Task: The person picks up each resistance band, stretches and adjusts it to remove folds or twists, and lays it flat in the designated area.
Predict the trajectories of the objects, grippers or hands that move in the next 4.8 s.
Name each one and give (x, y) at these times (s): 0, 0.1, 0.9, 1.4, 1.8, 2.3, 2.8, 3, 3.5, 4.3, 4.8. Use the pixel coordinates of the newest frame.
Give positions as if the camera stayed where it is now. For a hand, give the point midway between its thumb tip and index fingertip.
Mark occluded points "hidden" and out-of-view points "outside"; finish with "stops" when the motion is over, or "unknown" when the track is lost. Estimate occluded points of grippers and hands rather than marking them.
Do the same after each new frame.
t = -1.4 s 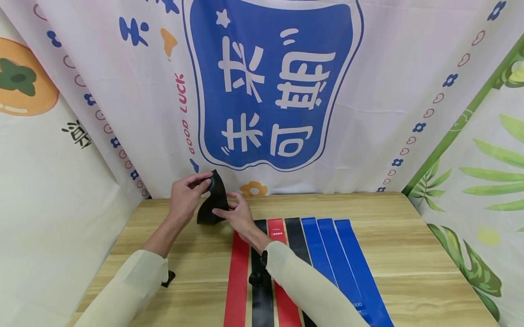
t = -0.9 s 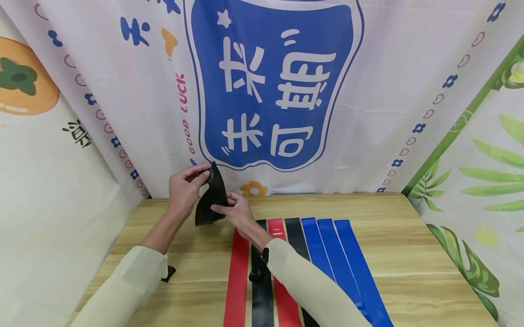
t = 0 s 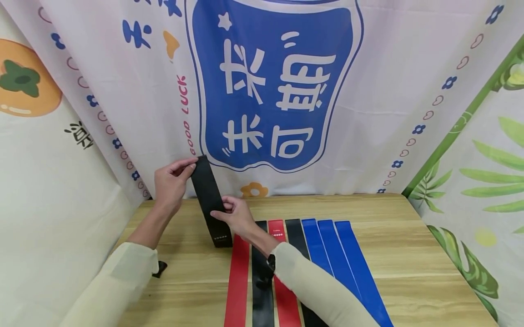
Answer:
black resistance band: (211, 202) (211, 205) (209, 211) (209, 217) (209, 226) (213, 240) (217, 253) (218, 255) (217, 264) (217, 268) (216, 270)
left hand: (190, 162) (188, 161) (187, 169) (185, 170) (191, 180) (200, 194) (209, 208) (211, 211) (214, 219) (215, 226) (215, 226)
right hand: (205, 208) (205, 208) (208, 216) (207, 241) (207, 255) (208, 271) (209, 282) (207, 286) (205, 296) (202, 304) (202, 304)

